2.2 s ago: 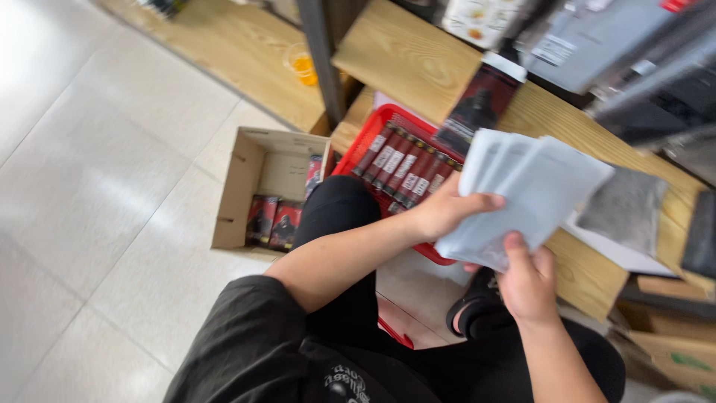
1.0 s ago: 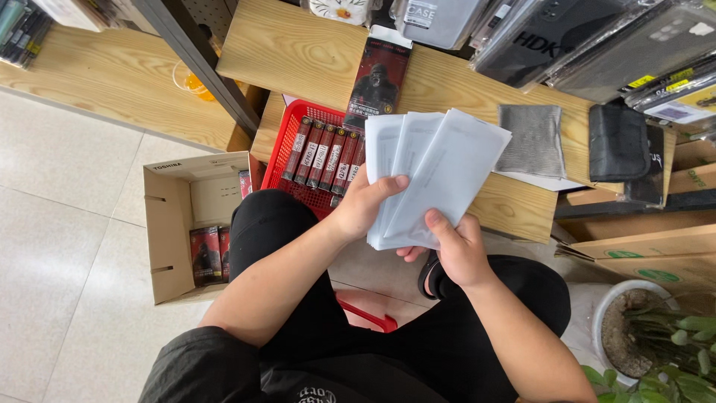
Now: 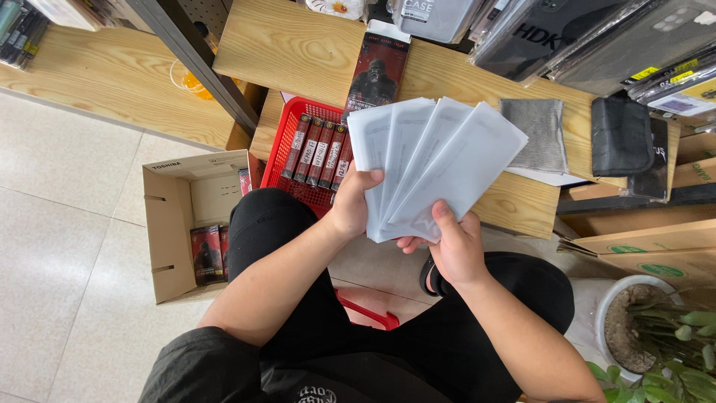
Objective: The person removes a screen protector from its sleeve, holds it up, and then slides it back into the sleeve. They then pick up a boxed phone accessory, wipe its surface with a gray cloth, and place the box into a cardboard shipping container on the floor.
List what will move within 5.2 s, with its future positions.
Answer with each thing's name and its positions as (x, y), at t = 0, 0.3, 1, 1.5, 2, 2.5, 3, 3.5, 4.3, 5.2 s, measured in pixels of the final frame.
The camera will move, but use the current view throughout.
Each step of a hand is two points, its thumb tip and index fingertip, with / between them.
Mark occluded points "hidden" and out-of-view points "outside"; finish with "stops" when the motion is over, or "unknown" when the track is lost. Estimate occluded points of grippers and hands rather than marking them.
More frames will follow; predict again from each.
stack of white-sleeved screen protectors: (431, 166) (434, 163) (437, 157) (439, 152) (441, 147) (443, 143) (447, 139) (448, 138) (464, 141) (473, 109)
left hand: (394, 167)/(406, 150) (400, 158)/(406, 146) (395, 144)/(396, 133) (379, 151)/(390, 134) (375, 150)/(381, 130) (385, 140)/(377, 130) (372, 152)/(382, 139) (372, 150)/(373, 137) (373, 153)/(360, 116) (451, 114)/(458, 102)
right hand: (438, 199)/(414, 215) (443, 198)/(418, 213) (456, 192)/(427, 206) (464, 189)/(430, 204) (470, 184)/(439, 197) (475, 181)/(443, 194) (488, 178)/(458, 192) (490, 180)/(461, 192) (474, 190)/(454, 196) (444, 129)/(468, 104)

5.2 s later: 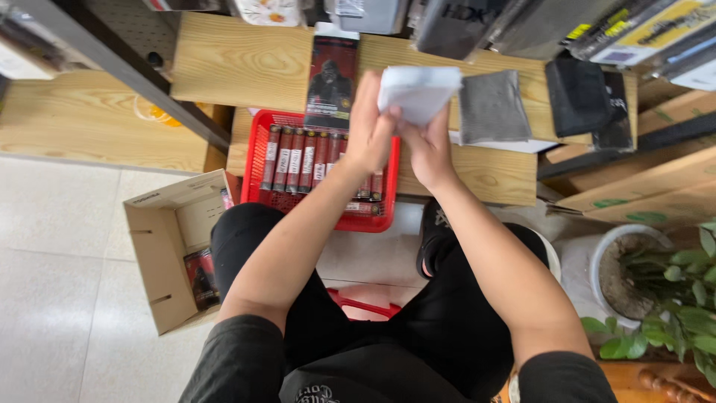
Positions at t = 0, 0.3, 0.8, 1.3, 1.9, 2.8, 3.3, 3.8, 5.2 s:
stack of white-sleeved screen protectors: (418, 93) (409, 76) (410, 75) (384, 91) (434, 118) (414, 198) (467, 177) (459, 196) (429, 193)
red and black gorilla-print box: (331, 81) (331, 81) (331, 81) (331, 81) (331, 81) (349, 201) (368, 184) (369, 190) (363, 203)
left hand: (393, 102)/(402, 89) (392, 89)/(393, 46) (396, 95)/(387, 53) (436, 114)/(360, 60) (325, 115)/(298, 86) (355, 245)/(344, 129) (349, 201)/(361, 160) (355, 208)/(366, 172) (373, 220)/(374, 176)
right hand: (397, 117)/(417, 88) (407, 90)/(421, 64) (406, 97)/(419, 68) (381, 116)/(401, 108) (412, 119)/(420, 117) (402, 219)/(400, 187) (445, 208)/(459, 149) (432, 214)/(445, 175) (398, 212)/(418, 188)

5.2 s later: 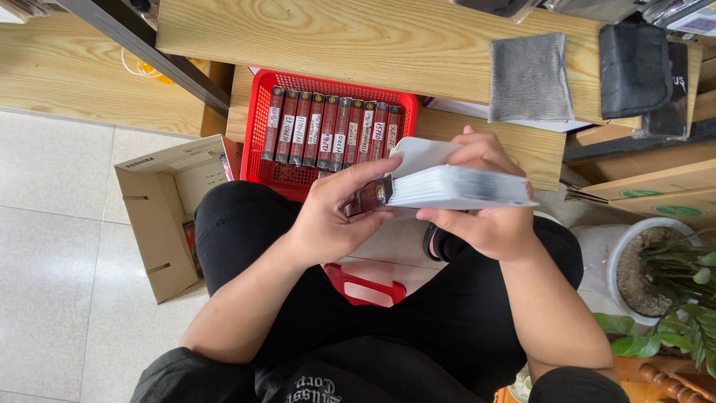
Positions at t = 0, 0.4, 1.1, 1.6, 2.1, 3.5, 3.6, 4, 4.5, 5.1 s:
stack of white-sleeved screen protectors: (459, 188) (413, 187) (405, 191) hidden hidden hidden hidden hidden hidden hidden
red and black gorilla-print box: (378, 193) (405, 191) (409, 194) (402, 232) (390, 238) (399, 237) (401, 237) (418, 199) (374, 201) (351, 202)
gray cloth: (529, 78) (529, 78) (529, 78) (529, 78) (529, 78) (529, 78) (529, 78) (529, 78) (526, 77) (500, 138)
left hand: (389, 213)/(395, 163) (386, 210)/(387, 158) (387, 212)/(384, 159) (386, 212)/(371, 178) (388, 191)/(390, 177) (407, 201)/(400, 175) (409, 200)/(398, 178) (427, 206)/(397, 139) (372, 175)/(355, 114) (320, 125)/(371, 123)
right hand: (420, 208)/(445, 181) (427, 200)/(445, 179) (418, 205)/(422, 184) (433, 198)/(441, 173) (427, 193)/(426, 180) (433, 185)/(434, 181) (434, 185)/(433, 182) (437, 154)/(441, 151) (538, 86)/(538, 121) (483, 152)/(503, 130)

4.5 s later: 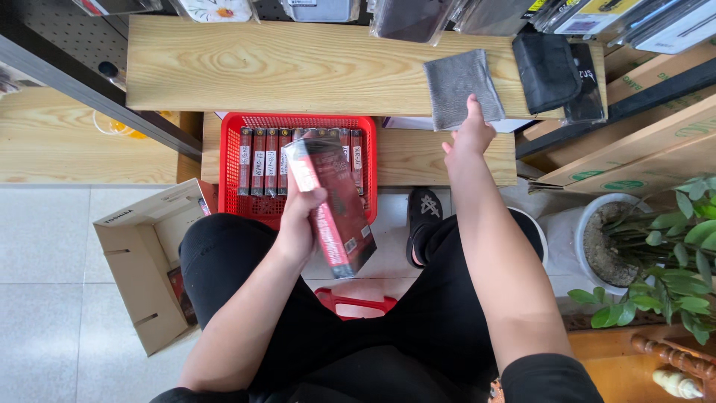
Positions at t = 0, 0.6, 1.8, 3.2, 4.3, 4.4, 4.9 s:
red and black gorilla-print box: (332, 205) (320, 204) (350, 217) (371, 215) (371, 198) (365, 209) (367, 237)
gray cloth: (462, 88) (439, 141) (409, 183) (405, 189) (435, 197) (405, 219) (409, 233)
left hand: (331, 186)/(313, 137) (278, 148)/(325, 142) (326, 175)/(359, 173) (391, 253)/(373, 182) (373, 244)/(369, 174) (375, 240)/(373, 174) (386, 254)/(394, 213)
right hand: (472, 94)/(482, 124) (429, 154)/(441, 133) (424, 166)/(403, 144) (421, 238)/(390, 173) (437, 229)/(449, 212) (431, 276)/(398, 206) (418, 269)/(375, 227)

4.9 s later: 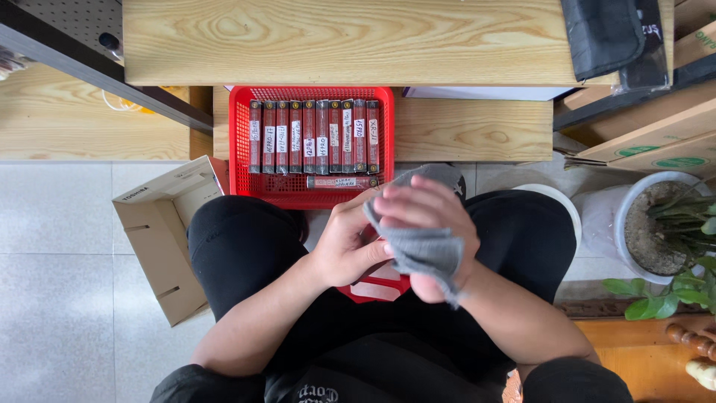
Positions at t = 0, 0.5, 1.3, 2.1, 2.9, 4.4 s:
red and black gorilla-print box: (376, 232) (339, 183) (390, 231) (334, 172) (357, 187) (375, 215)
gray cloth: (418, 241) (371, 233) (428, 150) (346, 236) (434, 157) (408, 191)
left hand: (396, 252)/(407, 205) (301, 152)/(352, 155) (393, 206)/(385, 163) (309, 170)/(316, 130) (323, 158)/(368, 155) (366, 236)/(376, 177)
right hand: (429, 280)/(382, 225) (359, 291)/(343, 232) (460, 138)/(426, 113) (335, 299)/(316, 243) (426, 171)/(407, 131) (435, 230)/(394, 171)

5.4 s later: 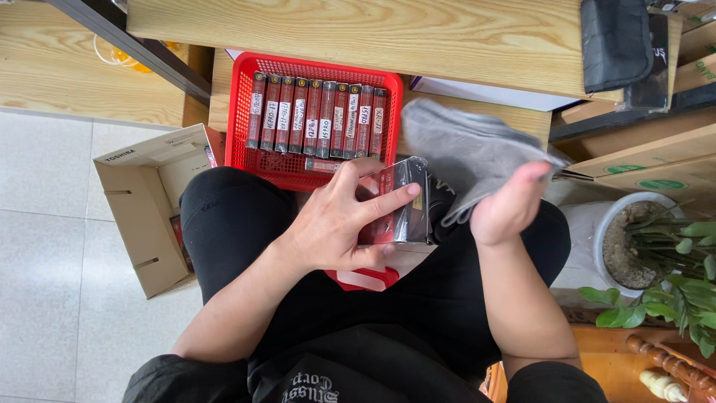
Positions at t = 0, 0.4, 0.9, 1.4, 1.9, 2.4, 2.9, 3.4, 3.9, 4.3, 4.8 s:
red and black gorilla-print box: (397, 205) (387, 207) (360, 203) (359, 183) (105, 152) (190, 162) (213, 184) (216, 186) (217, 179) (165, 167) hidden
gray cloth: (475, 154) (422, 175) (415, 194) (458, 164) (502, 188) (478, 177) (485, 186) (484, 185) (477, 179) (443, 130) (507, 110)
left hand: (394, 247)/(415, 189) (390, 243)/(390, 176) (370, 234)/(374, 164) (336, 219)/(350, 151) (111, 148)/(74, 123) (189, 177)/(184, 163) (198, 185)/(199, 173) (224, 181)/(192, 174) (220, 185)/(202, 169) (163, 170)/(157, 162) (277, 105)/(277, 94)
right hand: (516, 184)/(526, 173) (455, 231)/(401, 170) (454, 259)/(390, 205) (494, 155)/(499, 137) (540, 172)/(533, 146) (504, 158)/(506, 153) (513, 167)/(514, 159) (514, 170)/(517, 161) (504, 160)/(505, 154) (485, 107)/(459, 88) (573, 81)/(525, 56)

